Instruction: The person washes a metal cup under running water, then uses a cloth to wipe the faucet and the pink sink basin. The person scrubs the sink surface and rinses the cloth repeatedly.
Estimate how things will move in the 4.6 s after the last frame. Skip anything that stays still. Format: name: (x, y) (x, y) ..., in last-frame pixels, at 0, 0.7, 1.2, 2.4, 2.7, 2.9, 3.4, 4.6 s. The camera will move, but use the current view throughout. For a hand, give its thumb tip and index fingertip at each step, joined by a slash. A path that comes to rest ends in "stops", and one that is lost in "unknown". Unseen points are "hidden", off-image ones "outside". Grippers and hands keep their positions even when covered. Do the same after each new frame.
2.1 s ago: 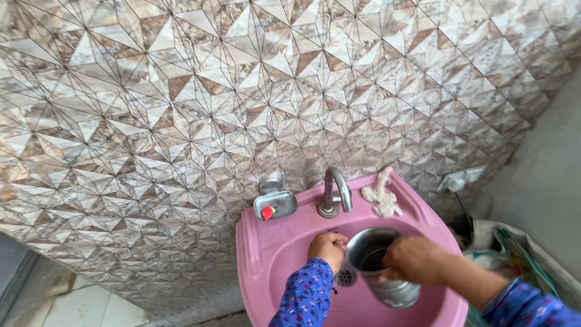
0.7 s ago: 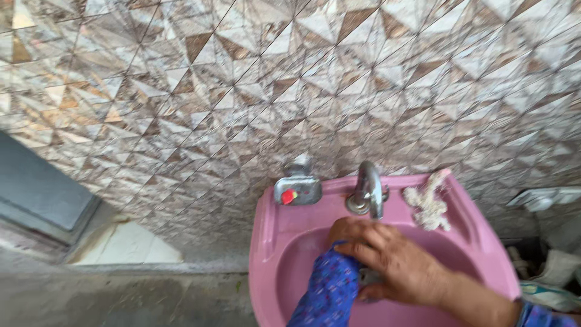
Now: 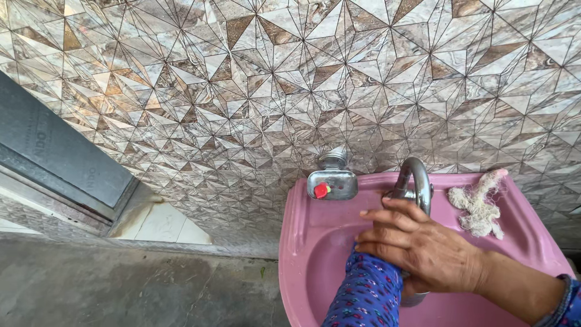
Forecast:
white scrubbing cloth: (478, 206) (478, 206) (478, 206) (478, 206) (478, 206) (478, 206) (484, 191) (456, 270)
left hand: (391, 231)/(392, 228) (411, 230)/(410, 223) (410, 233)/(409, 223) (401, 213)/(409, 205) (394, 224)/(402, 217) (398, 228)/(405, 225) (405, 238)/(410, 235) (403, 249)/(406, 239)
right hand: (401, 290)/(356, 250) (406, 295)/(383, 237) (388, 301)/(360, 258) (438, 203)/(430, 172) (439, 201)/(430, 191) (442, 213)/(431, 202) (463, 213)/(458, 191) (448, 250)/(436, 241)

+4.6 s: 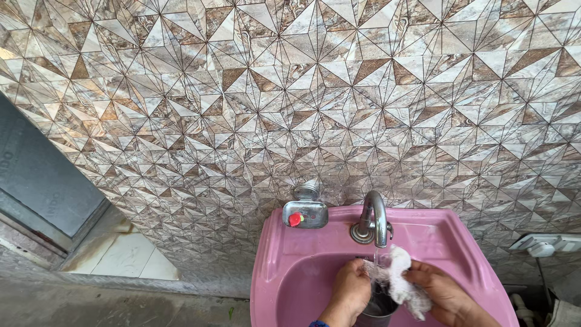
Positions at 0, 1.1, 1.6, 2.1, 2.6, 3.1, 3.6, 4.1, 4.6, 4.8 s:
white scrubbing cloth: (399, 279) (389, 271) (398, 260) (431, 224) (403, 225) (400, 228) (394, 237) (415, 226) (438, 233) (438, 233)
left hand: (366, 273)/(369, 265) (404, 297)/(406, 295) (388, 286)/(390, 271) (393, 295)/(393, 283) (337, 256)/(338, 252) (345, 247)/(347, 246) (349, 245)/(352, 245) (350, 242)/(352, 242) (369, 210)/(356, 198) (384, 214)/(368, 195)
right hand: (403, 274)/(394, 267) (402, 259)/(373, 277) (399, 267)/(386, 261) (426, 238)/(435, 232) (408, 258)/(399, 239) (425, 264)/(398, 241) (425, 264)/(398, 250) (432, 254)/(410, 236) (387, 235)/(387, 226) (382, 230)/(386, 223)

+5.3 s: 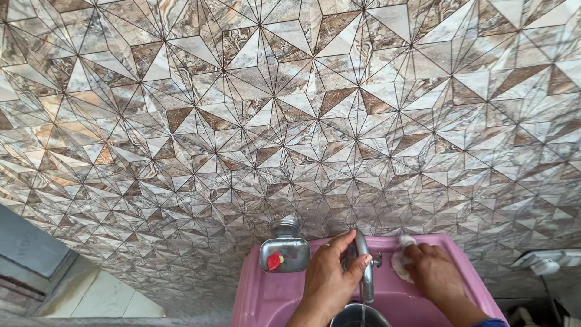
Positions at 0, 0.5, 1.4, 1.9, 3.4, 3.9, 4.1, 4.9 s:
white scrubbing cloth: (403, 257) (402, 257) (394, 239) (410, 238) (416, 242) (405, 261) (416, 259) (355, 244)
left hand: (370, 259)/(352, 231) (373, 258)/(356, 231) (375, 261)/(356, 233) (372, 259)/(355, 231) (373, 260)/(355, 232) (375, 259)/(356, 233) (377, 260)/(359, 233) (347, 237)/(355, 229)
right hand: (409, 268)/(408, 253) (403, 278)/(404, 255) (391, 254)/(390, 243) (408, 255)/(408, 248) (419, 262)/(415, 254) (407, 281)/(404, 266) (411, 280)/(408, 266) (367, 244)/(370, 237)

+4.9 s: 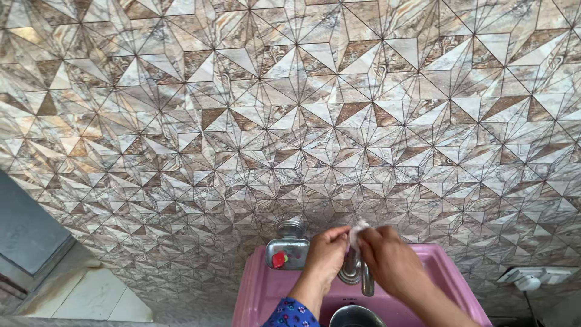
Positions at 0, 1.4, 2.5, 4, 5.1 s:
white scrubbing cloth: (358, 236) (368, 254) (365, 244) (372, 241) (361, 236)
left hand: (346, 237)/(353, 231) (311, 240)/(321, 240) (324, 241)/(331, 239) (321, 255)/(326, 253) (322, 257)/(327, 253)
right hand: (365, 243)/(367, 238) (367, 249)/(383, 229) (358, 233)/(358, 235) (374, 239)/(360, 245) (373, 245)/(366, 218)

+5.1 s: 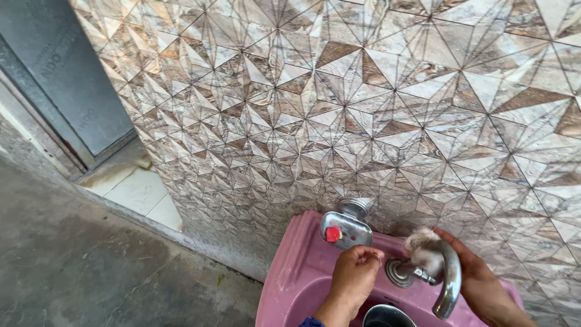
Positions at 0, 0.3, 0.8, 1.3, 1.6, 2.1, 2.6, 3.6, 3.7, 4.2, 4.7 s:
white scrubbing cloth: (424, 250) (418, 245) (420, 242) (419, 243) (407, 261) (424, 262) hidden hidden hidden hidden hidden
left hand: (378, 258)/(383, 256) (382, 262)/(386, 259) (371, 254)/(376, 252) (384, 255)/(390, 254) (391, 256)/(396, 255) (443, 294)/(435, 252) (443, 313)/(456, 266) (430, 296)/(455, 263) (427, 291)/(457, 261) (428, 275)/(455, 263) (430, 281)/(456, 266)
right hand: (436, 267)/(437, 233) (425, 255)/(433, 239) (430, 253)/(438, 234) (426, 251)/(431, 234) (407, 254)/(414, 247) (416, 256)/(419, 241) (424, 251)/(414, 239) (412, 262)/(417, 256) (405, 264)/(414, 261) (419, 267)/(428, 264) (427, 269)/(436, 261)

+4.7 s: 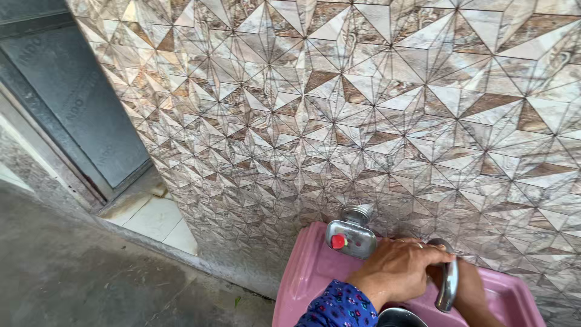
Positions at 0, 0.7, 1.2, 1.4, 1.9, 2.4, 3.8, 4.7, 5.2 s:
white scrubbing cloth: hidden (423, 235) (434, 245) (431, 241) (439, 237) (437, 236) (431, 239) (446, 278) hidden
left hand: (425, 271)/(449, 255) (427, 263)/(451, 254) (403, 249)/(410, 234) (406, 250)/(414, 243) (413, 256)/(420, 249) (418, 258)/(424, 254) (404, 246)/(408, 244) (410, 247)/(413, 248) (442, 267)/(429, 238)
right hand: (432, 268)/(441, 259) (431, 255)/(436, 230) (458, 269)/(437, 252) (447, 256)/(430, 235) (453, 265)/(439, 237) (449, 261)/(437, 237) (431, 261)/(424, 251) (460, 275)/(465, 264) (393, 291)/(403, 273)

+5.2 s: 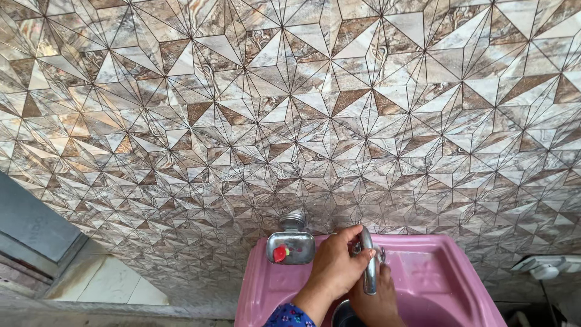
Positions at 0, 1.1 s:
right hand: (355, 283)/(360, 263) (364, 282)/(372, 276)

